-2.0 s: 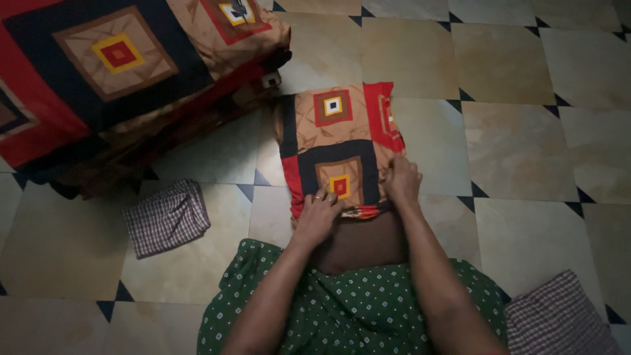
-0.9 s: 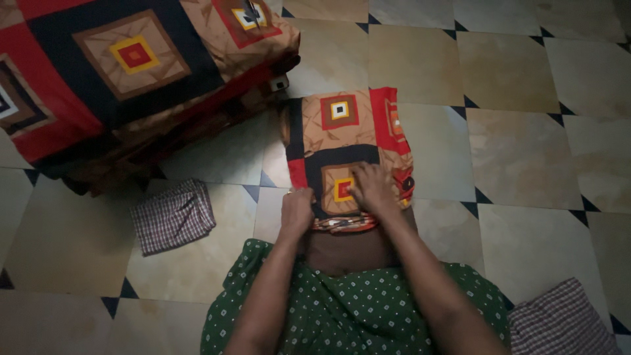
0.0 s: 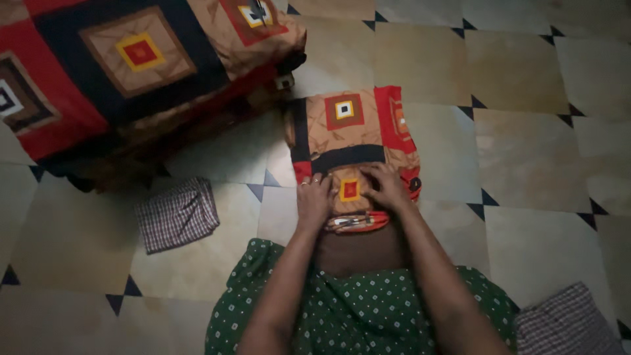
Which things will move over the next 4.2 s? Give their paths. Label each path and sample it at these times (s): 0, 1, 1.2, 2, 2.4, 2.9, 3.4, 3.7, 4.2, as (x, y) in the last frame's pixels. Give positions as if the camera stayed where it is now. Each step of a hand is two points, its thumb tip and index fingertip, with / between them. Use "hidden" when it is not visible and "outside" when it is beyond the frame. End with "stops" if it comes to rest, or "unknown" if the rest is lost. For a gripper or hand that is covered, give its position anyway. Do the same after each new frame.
left hand: (336, 193)/(331, 179) (330, 191)/(329, 189) (330, 192)/(329, 190) (304, 194)/(302, 188) (308, 192)/(305, 179) (346, 194)/(343, 184) (344, 192)/(341, 188) (341, 193)/(341, 190) (344, 200)/(343, 196)
right hand: (362, 193)/(364, 172) (370, 188)/(370, 181) (370, 191)/(370, 179) (354, 188)/(352, 182) (357, 186)/(357, 179) (391, 178)/(393, 153) (395, 170)/(400, 170) (397, 177)/(397, 174) (403, 172)/(415, 164)

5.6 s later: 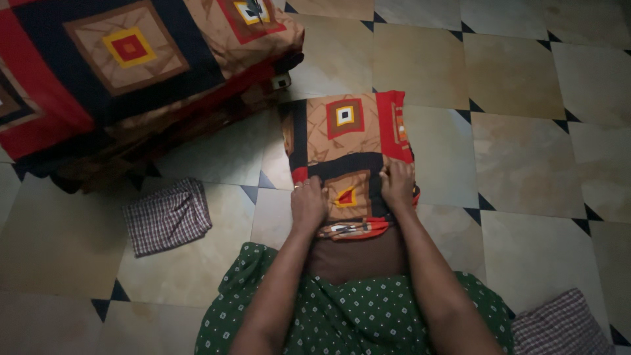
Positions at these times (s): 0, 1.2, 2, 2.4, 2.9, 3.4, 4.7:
red, black and tan patterned pillowcase: (349, 162) (349, 162) (350, 161) (349, 162) (349, 163) (358, 143) (358, 135)
brown pillow: (358, 257) (358, 258) (361, 257) (361, 258) (360, 259) (353, 236) (369, 220)
left hand: (326, 189)/(318, 185) (346, 203)/(339, 190) (323, 208)/(321, 197) (313, 227)/(312, 222) (324, 222)/(323, 221) (308, 193)/(309, 190) (301, 186)/(297, 185)
right hand: (381, 173)/(387, 167) (392, 175)/(393, 164) (400, 170)/(408, 164) (397, 170)/(405, 165) (388, 178)/(399, 162) (353, 209)/(362, 165) (330, 223)/(320, 196)

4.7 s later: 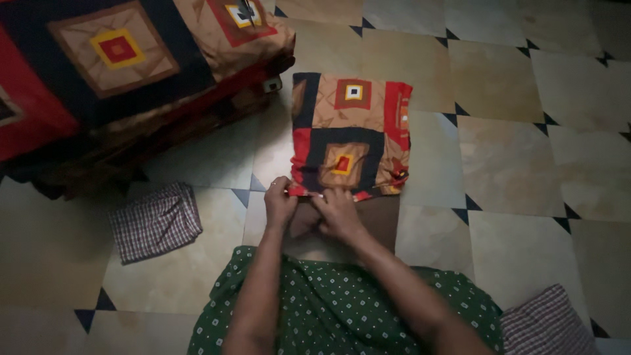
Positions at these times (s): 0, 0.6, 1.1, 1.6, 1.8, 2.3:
brown pillow: (361, 221) (362, 212) (374, 208) (351, 223) (351, 221) (362, 221)
left hand: (292, 188)/(288, 187) (295, 185)/(296, 183) (303, 208)/(303, 200) (334, 229)/(323, 185) (331, 227)/(324, 189) (344, 241)/(349, 195)
right hand: (322, 225)/(312, 198) (335, 204)/(331, 184) (333, 199)/(333, 183) (342, 219)/(339, 195) (363, 199)/(363, 184) (398, 176)/(403, 170)

